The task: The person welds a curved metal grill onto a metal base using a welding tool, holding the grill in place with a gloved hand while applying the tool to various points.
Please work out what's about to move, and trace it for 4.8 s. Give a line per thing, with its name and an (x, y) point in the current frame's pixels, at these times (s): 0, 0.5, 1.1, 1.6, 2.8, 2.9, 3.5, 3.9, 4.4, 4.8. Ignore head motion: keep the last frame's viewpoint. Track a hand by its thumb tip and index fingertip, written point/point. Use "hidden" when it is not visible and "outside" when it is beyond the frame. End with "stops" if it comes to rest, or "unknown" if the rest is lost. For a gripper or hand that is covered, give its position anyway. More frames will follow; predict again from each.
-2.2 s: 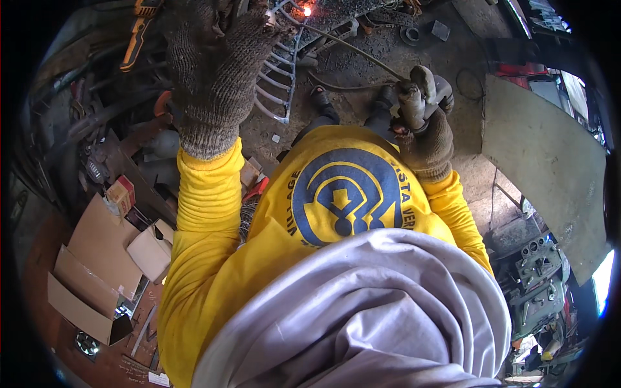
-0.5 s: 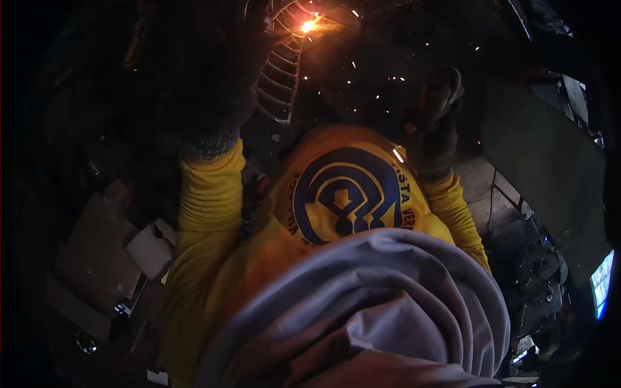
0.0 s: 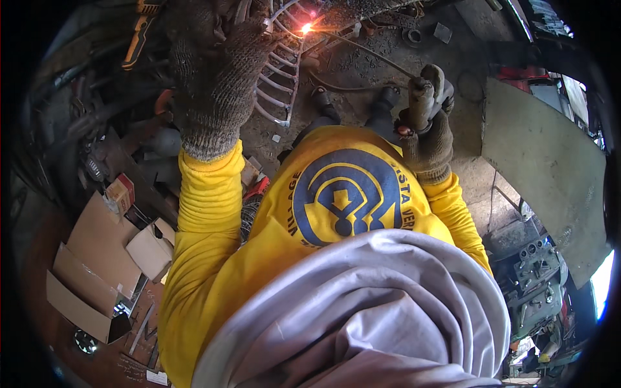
welding electrode holder with rod: (424, 98) (421, 96) (425, 95) (428, 95) (436, 95) (433, 93) (424, 88) (419, 84) (436, 94) (420, 95)
curved metal grill: (278, 66) (279, 67) (279, 67) (279, 66) (275, 70) stops
left hand: (248, 25)/outside (238, 29)/(207, 5) (230, 31)/(203, 2) (239, 55)/(230, 25) (208, 37)/(199, 8) (213, 39)/(204, 8) (234, 46)/(233, 6) (179, 51)/(159, 21) (196, 43)/(181, 8) (225, 39)/(207, 9)
right hand: (394, 124)/(415, 104) (396, 120)/(415, 101) (404, 124)/(422, 100) (402, 119)/(418, 103) (405, 122)/(424, 91) (403, 124)/(423, 93) (399, 119)/(414, 99) (400, 111)/(410, 79) (404, 123)/(423, 92) (393, 127)/(414, 103)

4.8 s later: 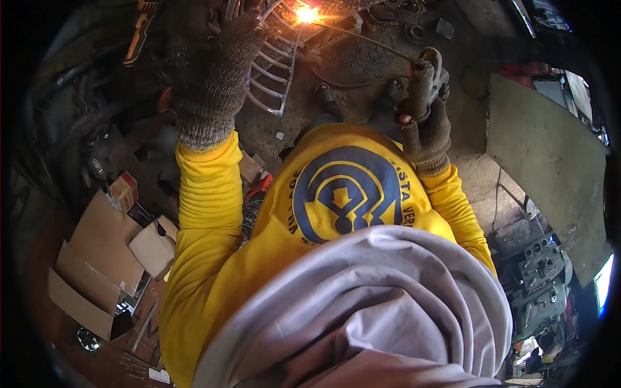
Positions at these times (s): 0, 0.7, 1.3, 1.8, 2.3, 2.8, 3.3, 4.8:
welding electrode holder with rod: (423, 83) (417, 89) (411, 89) (408, 90) (419, 86) (410, 83) (416, 72) (406, 84)
left hand: (226, 26)/outside (235, 22)/outside (213, 23)/outside (220, 21)/outside (220, 24)/outside (191, 15)/outside (230, 27)/outside (184, 43)/(173, 18)
right hand: (397, 115)/(417, 91) (391, 120)/(412, 96) (393, 115)/(386, 77) (395, 111)/(391, 78) (394, 118)/(413, 90) (388, 117)/(409, 91) (395, 113)/(406, 91) (388, 109)/(398, 77)

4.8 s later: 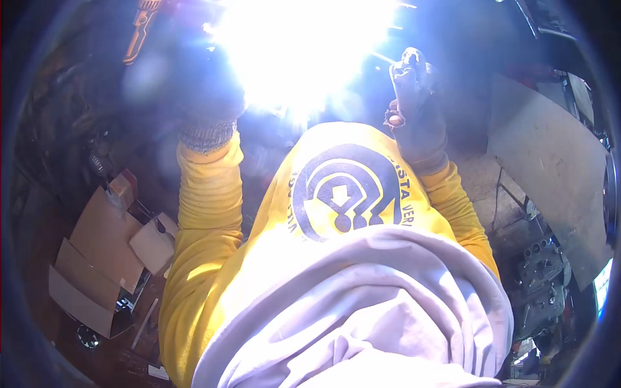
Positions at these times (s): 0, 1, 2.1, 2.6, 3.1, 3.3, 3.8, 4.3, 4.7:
welding electrode holder with rod: (408, 82) (414, 82) (423, 74) (414, 68) (427, 69) (432, 70) (438, 72) (434, 75) (407, 77)
curved metal grill: hidden (276, 59) (274, 55) (268, 61) (264, 55) (262, 53) (272, 42) (287, 25) (287, 31)
left hand: (189, 38)/(177, 14) (209, 25)/outside (192, 29)/(181, 0) (182, 33)/(170, 5) (183, 36)/(176, 4) (188, 36)/(184, 3) (233, 27)/outside (232, 11)/outside (234, 17)/outside
right hand: (391, 107)/(401, 76) (393, 117)/(411, 88) (400, 104)/(423, 67) (394, 99)/(410, 67) (393, 101)/(401, 68) (402, 103)/(415, 70) (413, 105)/(420, 86) (406, 107)/(423, 88) (385, 107)/(409, 80)

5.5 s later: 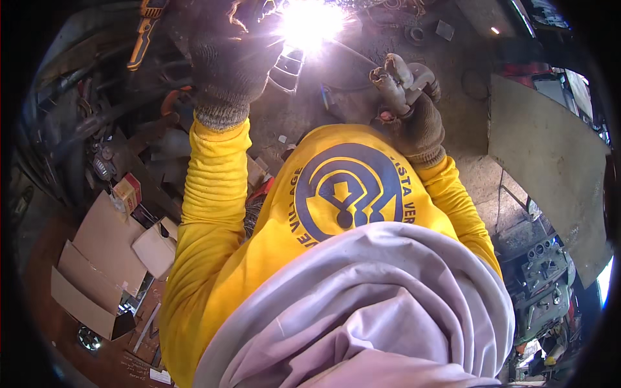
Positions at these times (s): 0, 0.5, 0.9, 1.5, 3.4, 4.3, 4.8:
welding electrode holder with rod: (395, 86) (396, 85) (418, 84) (401, 85) (411, 65) (400, 80) (397, 86)
left hand: (255, 31)/(249, 4) (259, 33)/(253, 4) (263, 36)/(258, 4) (265, 35)/(258, 0) (251, 41)/(232, 3) (275, 37)/(260, 7) (268, 40)/(254, 8)
right hand: (378, 111)/(392, 88) (386, 105)/(378, 76) (389, 104)/(395, 65) (384, 114)/(395, 84) (397, 102)/(406, 81) (389, 106)/(407, 80) (388, 105)/(404, 81)

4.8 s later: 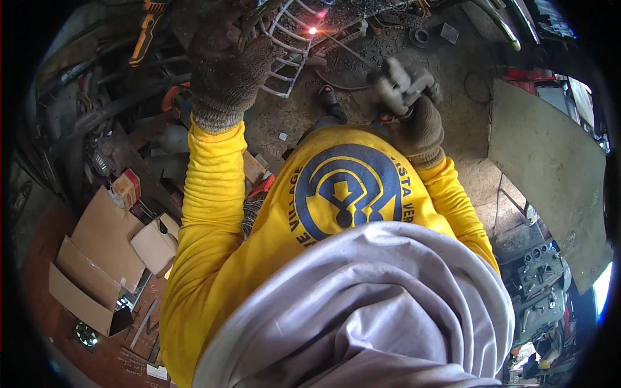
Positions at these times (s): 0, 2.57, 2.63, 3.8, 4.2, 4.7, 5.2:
welding electrode holder with rod: (395, 87) (400, 62) (401, 62) (414, 57) stops
curved metal grill: (287, 48) (274, 39) (275, 39) (276, 40) (286, 36) stops
left hand: (263, 38)/(249, 7) (247, 40)/(243, 22) (249, 41)/(247, 24) (250, 35)/(250, 14) (264, 24)/outside (266, 29)/outside (249, 24)/outside
right hand: (385, 106)/(403, 83) (387, 93)/(406, 55) (387, 97)/(402, 64) (398, 92)/(422, 56) (397, 94)/(409, 76) (393, 95)/(407, 77) (392, 96)/(410, 61)

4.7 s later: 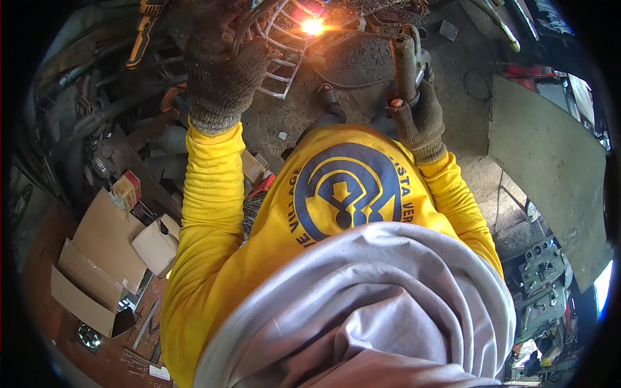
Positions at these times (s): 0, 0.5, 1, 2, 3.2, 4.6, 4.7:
welding electrode holder with rod: (407, 64) (409, 63) (428, 71) (420, 67) hidden (408, 63) (409, 64)
curved metal grill: (283, 48) (284, 48) (284, 49) (309, 25) hidden (299, 38) (300, 37)
left hand: (262, 39)/(251, 10) (246, 35)/(221, 3) (256, 37)/(238, 6) (241, 12)/outside (267, 9)/outside stops
right hand: (391, 100)/(405, 81) (390, 100)/(407, 65) (411, 104)/(421, 75) (404, 103)/(424, 73) (407, 94)/(410, 67) (402, 95)/(393, 72) (401, 97)/(395, 73)

